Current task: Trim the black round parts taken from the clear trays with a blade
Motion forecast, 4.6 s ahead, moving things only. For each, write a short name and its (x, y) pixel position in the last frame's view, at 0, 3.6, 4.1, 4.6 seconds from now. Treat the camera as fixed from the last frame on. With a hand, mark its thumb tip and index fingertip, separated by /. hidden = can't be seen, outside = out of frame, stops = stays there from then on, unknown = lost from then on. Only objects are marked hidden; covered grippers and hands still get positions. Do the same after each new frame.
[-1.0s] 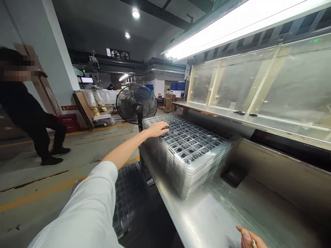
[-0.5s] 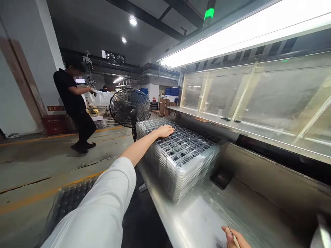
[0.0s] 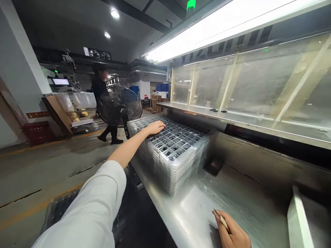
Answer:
left hand: (163, 127)/(165, 127) outside outside unknown

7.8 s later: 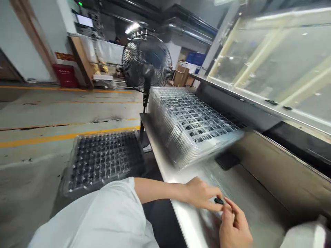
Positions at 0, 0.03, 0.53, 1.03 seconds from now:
small trimming knife: hidden hidden (233, 224) (241, 229)
left hand: (228, 217)/(223, 203) (227, 217)/(222, 203) (224, 216)/(225, 209) (215, 208)/(214, 208)
right hand: (230, 212)/(229, 209) (230, 212)/(229, 209) (227, 210)/(225, 208) (238, 220)/(232, 215)

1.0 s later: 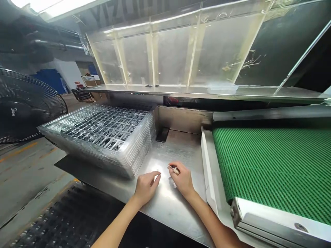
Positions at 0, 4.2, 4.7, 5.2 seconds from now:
small trimming knife: (175, 170) hidden (176, 165) (183, 164)
left hand: (159, 175)/(161, 175) (176, 151)/(177, 158) (173, 153)/(175, 158) (175, 155)/(176, 160)

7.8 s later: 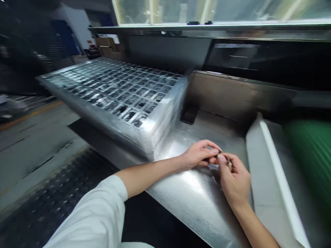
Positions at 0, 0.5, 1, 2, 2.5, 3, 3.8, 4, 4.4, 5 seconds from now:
small trimming knife: (228, 163) (228, 164) (228, 164) (223, 159) (221, 156) (218, 156) stops
left hand: (226, 153)/(220, 152) (221, 155)/(221, 154) (217, 154)/(221, 152) (224, 150)/(218, 147) stops

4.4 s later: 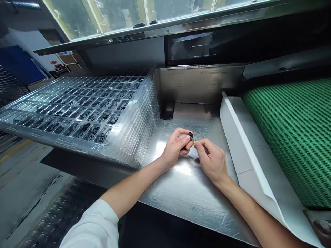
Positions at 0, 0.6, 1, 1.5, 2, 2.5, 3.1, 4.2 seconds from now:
small trimming knife: (194, 141) (195, 140) (194, 142) (194, 144) (194, 144) (194, 144) (205, 147) (204, 147)
black round plastic part: (191, 136) (191, 136) (191, 137) (192, 137) (192, 138) (193, 138) (196, 141) (188, 142)
left hand: (193, 136)/(190, 134) (194, 136)/(189, 135) (194, 136)/(190, 135) (195, 137)/(191, 136) (194, 137)/(191, 136) (195, 138)/(192, 137) (197, 141)/(195, 140) (190, 135)/(190, 139)

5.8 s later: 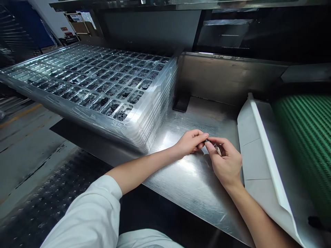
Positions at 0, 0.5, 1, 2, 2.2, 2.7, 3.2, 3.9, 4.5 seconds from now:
small trimming knife: (218, 149) (222, 150) (223, 147) (213, 142) (211, 141) stops
black round plastic part: (206, 141) (209, 142) (210, 139) (210, 133) (211, 133) (211, 134) stops
left hand: (211, 133)/(205, 140) (215, 136)/(210, 141) (213, 137)/(210, 138) (215, 133)/(213, 133) stops
right hand: (207, 143)/(207, 140) (212, 142)/(213, 139) (210, 140)/(212, 136) (229, 142)/(214, 139) (220, 141)/(209, 147) (216, 140)/(209, 148) stops

